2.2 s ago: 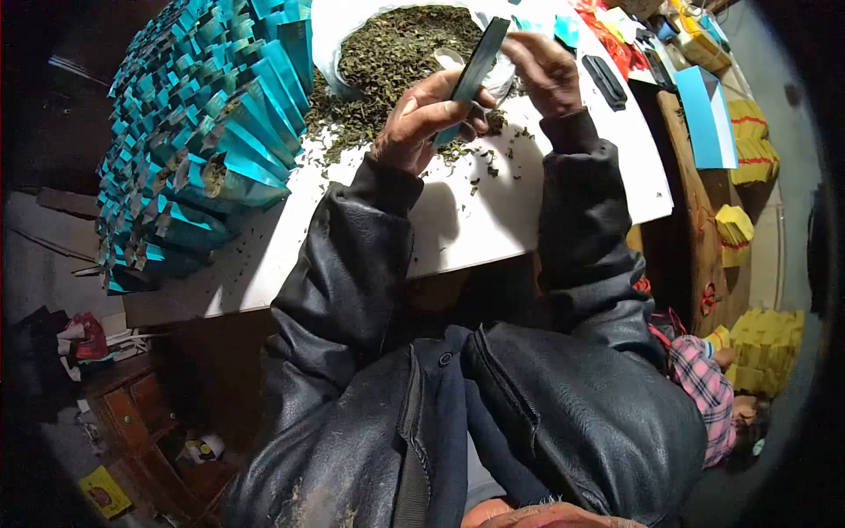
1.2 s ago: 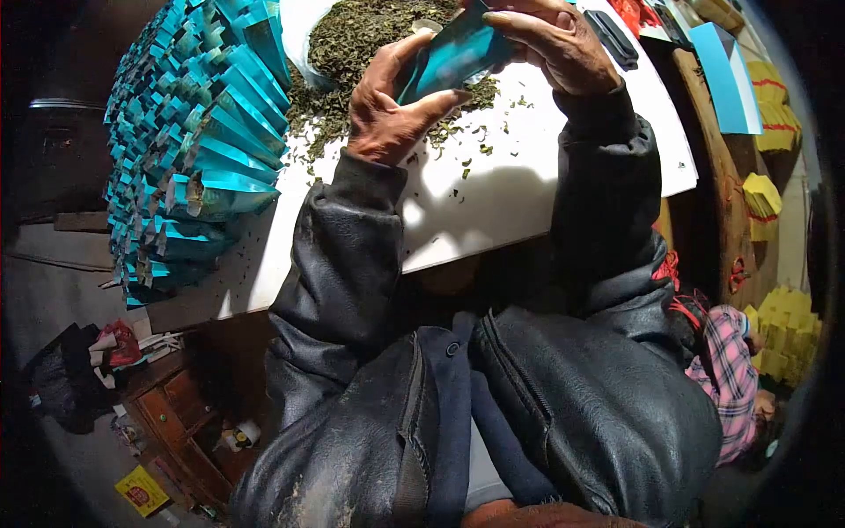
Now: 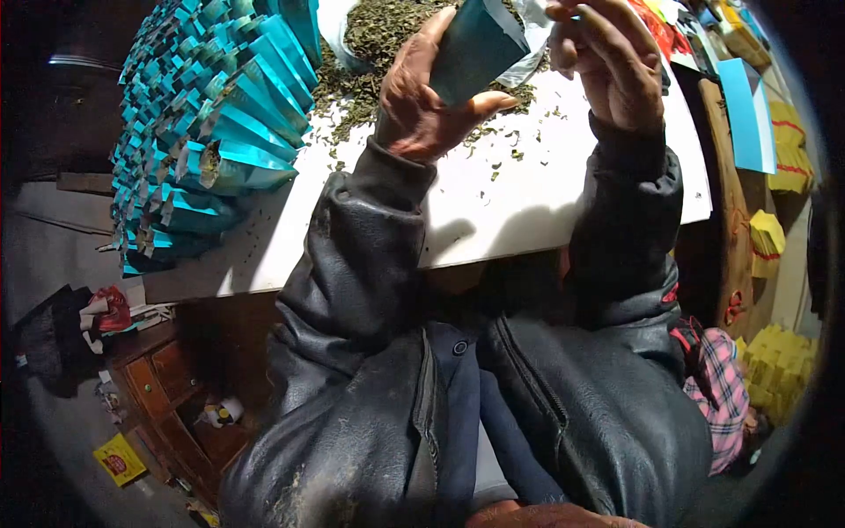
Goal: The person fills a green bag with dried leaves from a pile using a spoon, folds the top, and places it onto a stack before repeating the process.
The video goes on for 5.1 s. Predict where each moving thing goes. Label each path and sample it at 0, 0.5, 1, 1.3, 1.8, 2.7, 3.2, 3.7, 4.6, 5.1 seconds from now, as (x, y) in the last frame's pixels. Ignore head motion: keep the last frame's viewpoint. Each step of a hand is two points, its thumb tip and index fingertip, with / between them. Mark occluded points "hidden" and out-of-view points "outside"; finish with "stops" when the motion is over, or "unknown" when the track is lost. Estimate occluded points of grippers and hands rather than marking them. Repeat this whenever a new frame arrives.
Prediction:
teal paper bag: (475, 50) (484, 54) (470, 79) (463, 82) (476, 36) (484, 63) (481, 83) (483, 84) (477, 60) (476, 63)
left hand: (510, 106)/(459, 14) (512, 109)/(465, 19) (499, 103)/(476, 35) (506, 101)/(472, 27) (483, 81)/(420, 3) (483, 89)/(440, 12) (495, 117)/(485, 54) (486, 119)/(485, 51) (461, 59)/(425, 20) (478, 83)/(446, 24)
right hand: (587, 13)/outside (529, 55)/(539, 33) (508, 104)/(495, 70) (484, 97)/(483, 80) (554, 31)/(542, 30) (528, 119)/(503, 77) (502, 136)/(485, 104) (500, 135)/(494, 108) (518, 95)/(496, 82) (513, 106)/(485, 63)

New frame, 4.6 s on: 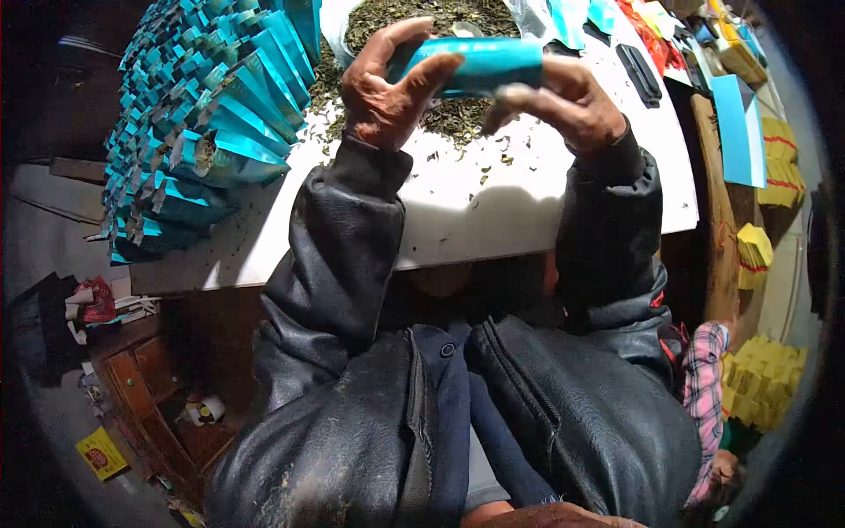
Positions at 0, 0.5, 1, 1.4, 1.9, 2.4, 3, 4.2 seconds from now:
teal paper bag: (473, 65) (471, 68) (467, 86) (462, 68) (466, 53) (373, 1) (370, 14) (381, 17)
clear plastic spoon: (467, 29) (467, 29) (467, 29) (468, 34) (468, 38) (469, 42) (468, 3) (447, 15)
left hand: (457, 63)/(425, 25) (472, 87)/(445, 29) (485, 133)/(474, 68) (484, 115)/(463, 40) (475, 99)/(451, 20) (402, 28)/outside (398, 34)/(352, 10) (401, 39)/(363, 7)
right hand: (510, 100)/(490, 87) (504, 110)/(480, 69) (494, 118)/(472, 74) (532, 83)/(504, 34) (508, 51)/(521, 41) (492, 65)/(504, 56) outside/(515, 0) (469, 8)/(457, 10)

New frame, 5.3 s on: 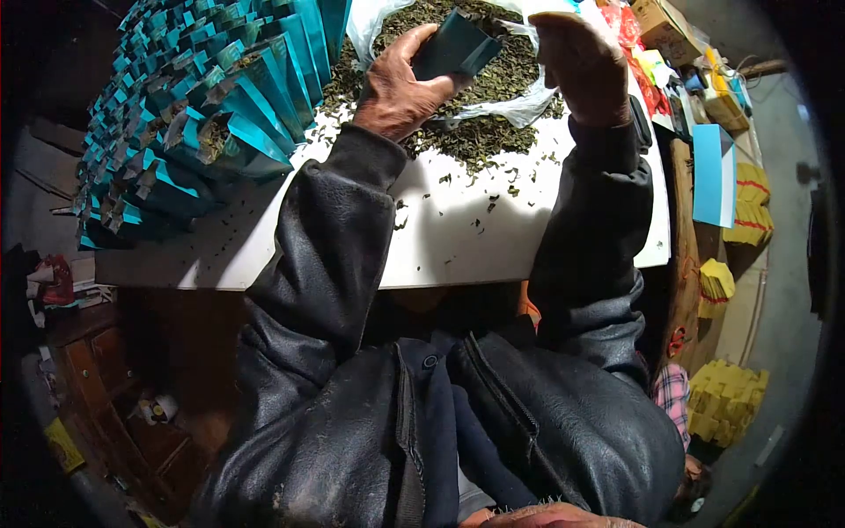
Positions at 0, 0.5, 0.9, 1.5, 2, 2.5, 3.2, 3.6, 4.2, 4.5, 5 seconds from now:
teal paper bag: (456, 49) (426, 29) (422, 33) (432, 32) (452, 42) (455, 47) (412, 28) (412, 29) (420, 29) (446, 36) (454, 44)
clear plastic spoon: (512, 26) (538, 48) (488, 73) (488, 60) (538, 30) (524, 28) (520, 43) (460, 57) (495, 49) (529, 30) (515, 21)
left hand: (466, 83)/(436, 27) (443, 60)/(409, 19) (438, 60)/(400, 24) (442, 61)/(415, 16) (460, 73)/(434, 24) (459, 80)/(436, 32) (429, 50)/(393, 18) (428, 51)/(388, 22) (429, 54)/(403, 15) (452, 67)/(425, 24) (463, 73)/(435, 26)
right hand: (542, 29)/(536, 20) (575, 44)/(574, 35) (504, 61)/(499, 65) (511, 52)/(501, 54) (574, 36)/(560, 32) (558, 32)/(545, 26) (547, 46)/(549, 39) (480, 65)/(476, 60) (522, 41)/(510, 41) (562, 35)/(550, 30) (553, 31)/(541, 23)

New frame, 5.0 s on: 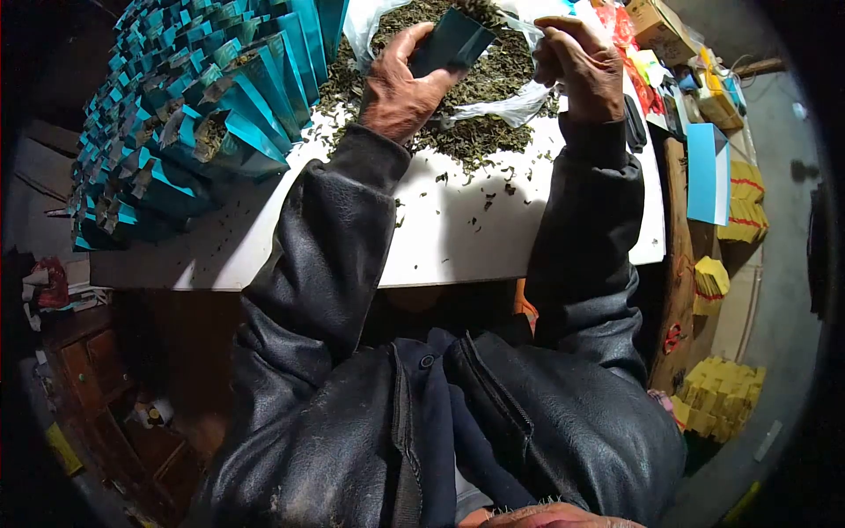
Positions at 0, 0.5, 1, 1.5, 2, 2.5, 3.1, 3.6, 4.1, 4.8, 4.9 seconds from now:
teal paper bag: (452, 44) (440, 37) (434, 40) (434, 40) (427, 35) (451, 42) (456, 48) (439, 58) (449, 63) (440, 58) (433, 52)
clear plastic spoon: (512, 21) (511, 25) (513, 79) (482, 82) (477, 58) (533, 35) (514, 29) (447, 33) (456, 42) (471, 26) (485, 5)
left hand: (461, 72)/(432, 26) (454, 66)/(426, 25) (446, 64)/(414, 27) (444, 66)/(413, 28) (435, 56)/(407, 14) (454, 71)/(431, 26) (459, 75)/(438, 30) (483, 100)/(425, 12) (487, 102)/(436, 18) (475, 92)/(432, 28) (466, 84)/(424, 26)
right hand: (550, 31)/(538, 23) (565, 38)/(557, 26) (532, 68)/(525, 71) (494, 68)/(488, 73) (504, 56)/(490, 57) (567, 40)/(551, 35) (539, 38)/(539, 22) (475, 59)/(461, 36) (495, 46)/(477, 36) (538, 19)/(516, 11) (568, 11)/outside

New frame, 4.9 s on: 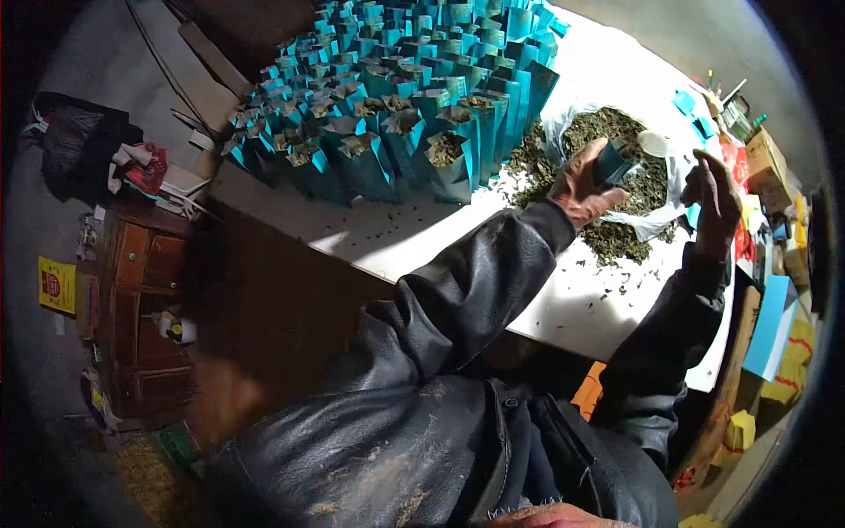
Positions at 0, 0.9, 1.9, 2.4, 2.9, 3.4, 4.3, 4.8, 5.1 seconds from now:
teal paper bag: (611, 165) (595, 149) (621, 171) (620, 163) (618, 165) (628, 185) (605, 152) (618, 163) (621, 169)
clear plastic spoon: (655, 144) (618, 170) (681, 167) (661, 158) (684, 160) (642, 205) (633, 185) (668, 171) (677, 160)
left hand: (626, 199)/(610, 142) (613, 176)/(604, 167) (635, 213)/(627, 156) (639, 207)/(625, 163) (633, 211)/(623, 151) (635, 215)/(634, 148) (628, 184)/(617, 158) (637, 199)/(625, 157) (638, 208)/(629, 158)
right hand: (704, 166)/(697, 152) (634, 175)/(627, 173) (708, 178)/(696, 173) (689, 174)/(680, 168) (707, 178)/(703, 164) (663, 194)/(658, 198) (656, 179)/(646, 177) (695, 182)/(683, 175) (706, 176)/(695, 164)

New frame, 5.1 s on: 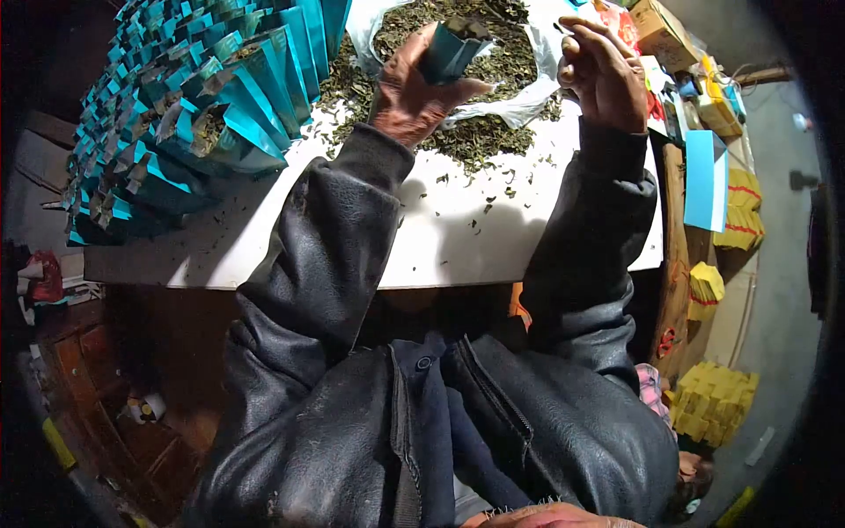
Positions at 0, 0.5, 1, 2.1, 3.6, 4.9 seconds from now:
teal paper bag: (453, 50) (447, 52) (451, 57) (444, 53) (329, 194) (269, 248)
clear plastic spoon: (535, 18) (490, 3) (485, 23) (473, 43) (531, 111) (510, 78)
left hand: (493, 91)/(463, 35) (490, 89)/(460, 41) (488, 92)/(455, 29) (480, 97)/(439, 29) (405, 224)/(258, 155) (311, 284)/(239, 239)
right hand: (584, 29)/(564, 18) (563, 27)/(561, 10) (552, 39)/(548, 20) (541, 42)/(526, 18) (538, 94)/(540, 87) (538, 107)/(539, 100)

